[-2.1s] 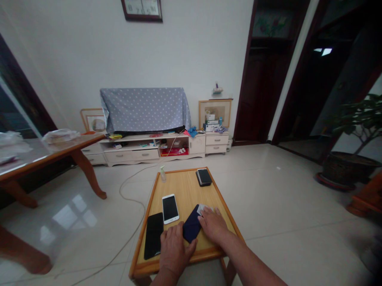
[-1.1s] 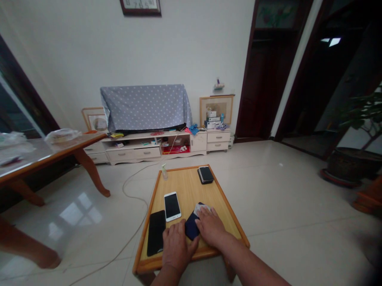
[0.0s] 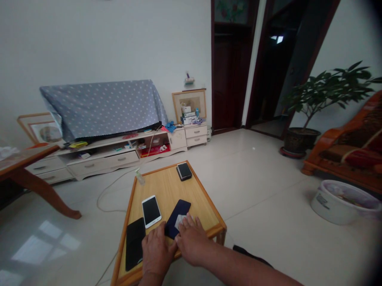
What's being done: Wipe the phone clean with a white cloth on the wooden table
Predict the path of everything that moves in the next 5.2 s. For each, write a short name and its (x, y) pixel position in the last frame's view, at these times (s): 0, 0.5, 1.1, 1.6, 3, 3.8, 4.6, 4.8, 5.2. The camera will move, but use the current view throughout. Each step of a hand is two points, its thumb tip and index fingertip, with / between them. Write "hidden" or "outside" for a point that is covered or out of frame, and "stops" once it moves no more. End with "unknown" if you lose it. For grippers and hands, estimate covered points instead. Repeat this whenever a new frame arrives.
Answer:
red-edged phone with dark blue face: (178, 218) (178, 217) (177, 219) (175, 219) (172, 223) (175, 220) (177, 216) (172, 223) (176, 214)
small white cloth: (180, 221) (180, 221) (180, 216) (181, 208) (173, 205) (178, 216) (166, 225) (173, 210) (166, 225)
right hand: (177, 236)/(178, 224) (176, 235)/(178, 222) (179, 227)/(178, 221) (179, 220)/(177, 214) (174, 213)/(171, 206) (177, 227)/(177, 219) (169, 236)/(164, 228) (175, 219)/(171, 212) (169, 236)/(164, 229)

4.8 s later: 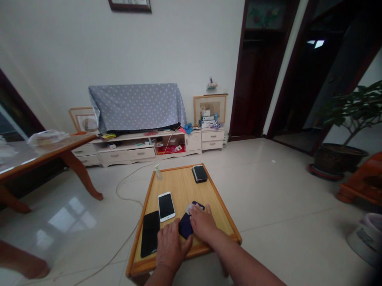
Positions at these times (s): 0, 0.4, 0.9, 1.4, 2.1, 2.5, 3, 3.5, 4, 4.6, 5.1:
red-edged phone with dark blue face: (189, 222) (193, 214) (189, 220) (192, 215) (188, 220) (190, 219) (192, 219) (193, 218) (193, 216) (190, 219) (191, 218)
small white cloth: (190, 209) (183, 221) (199, 214) (184, 219) (192, 215) (194, 218) (202, 209) (203, 209) (202, 207) stops
left hand: (187, 235)/(179, 221) (184, 237)/(180, 221) (188, 235)/(180, 221) (185, 237)/(179, 222) (187, 236)/(180, 223) (189, 235)/(180, 223) (188, 234)/(183, 224) (188, 233)/(185, 226) (186, 233)/(188, 226) (184, 230)/(185, 224) (184, 230)/(185, 226)
right hand: (191, 218)/(188, 211) (185, 233)/(180, 225) (203, 210)/(200, 211) (190, 227)/(186, 227) (193, 221)/(190, 220) (195, 225)/(193, 226) (204, 208)/(203, 206) (202, 205)/(204, 205) (201, 201)/(204, 202) (197, 200)/(199, 201) (201, 200)/(202, 203)

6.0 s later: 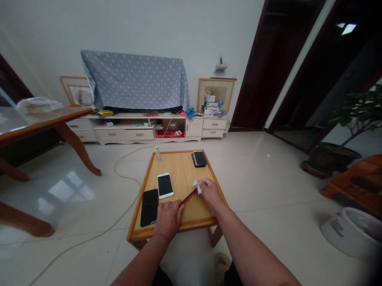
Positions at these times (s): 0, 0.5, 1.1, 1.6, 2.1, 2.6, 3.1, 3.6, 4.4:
small white cloth: (198, 187) (200, 186) (205, 186) (199, 188) (197, 189) (206, 182) (201, 187) (196, 192) (188, 200)
right hand: (200, 181)/(198, 183) (201, 181)/(201, 183) (206, 180)/(205, 183) (201, 181)/(202, 181) (200, 181)/(199, 182) (208, 179)/(208, 176) (201, 180)/(200, 180) (196, 185)/(194, 187) (187, 195)/(185, 197)

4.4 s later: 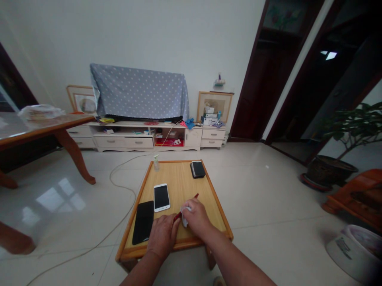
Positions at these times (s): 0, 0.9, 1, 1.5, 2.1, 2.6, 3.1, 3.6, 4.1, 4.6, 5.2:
red-edged phone with dark blue face: (184, 209) (184, 208) (192, 202) (193, 200) (194, 200) (183, 211) (184, 211) (186, 209) (186, 210) (187, 208) (189, 207)
small white cloth: (186, 215) (184, 216) (180, 220) (183, 218) (183, 218) (187, 211) (190, 208) (195, 203) (193, 206) (198, 200) (202, 198)
right hand: (185, 209)/(183, 211) (185, 210)/(182, 211) (179, 215)/(176, 216) (182, 212)/(180, 213) (182, 212)/(179, 213) (188, 205)/(186, 206) (191, 203)/(188, 205) (196, 198)/(193, 198) (192, 200)/(190, 201) (199, 194)/(196, 195) (203, 195)/(200, 192)

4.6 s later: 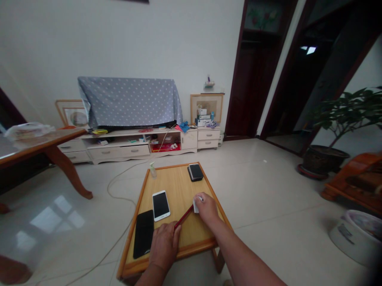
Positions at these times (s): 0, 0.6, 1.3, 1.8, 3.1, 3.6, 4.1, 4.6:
red-edged phone with dark blue face: (186, 214) (188, 213) (184, 218) (171, 224) (173, 222) (179, 230) outside outside
small white cloth: (196, 204) (201, 202) (197, 202) (170, 217) (179, 213) (188, 230) outside hidden
left hand: (179, 228)/(180, 225) (180, 227)/(180, 225) (181, 230)/(180, 228) (174, 230)/(175, 227) (172, 233)/(174, 227) (176, 242)/(179, 234) outside/(180, 281) outside
right hand: (197, 198)/(194, 199) (201, 199)/(198, 196) (196, 209)/(189, 203) (175, 222)/(163, 216) (176, 209)/(176, 211) (184, 227)/(182, 223) outside unknown

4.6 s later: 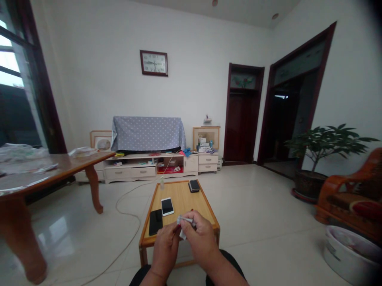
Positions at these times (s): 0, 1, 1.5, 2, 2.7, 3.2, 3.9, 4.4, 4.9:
small white cloth: (183, 226) (176, 232) (188, 219) (196, 216) (199, 214) (189, 227) (195, 217) (186, 229) (195, 214)
left hand: (178, 229)/(182, 226) (173, 235)/(178, 230) (177, 235)/(180, 227) (180, 236)/(182, 228) (184, 235)/(185, 228) (180, 235)/(184, 227) (181, 235)/(183, 227) (177, 237)/(182, 229) (182, 236)/(184, 226)
right hand: (184, 218)/(183, 221) (180, 225)/(178, 227) (187, 218)/(184, 219) (194, 216)/(191, 217) (197, 216)/(195, 216) (191, 221)/(188, 221) (195, 215)/(192, 217) (189, 223)/(186, 225) (195, 214)/(192, 215)

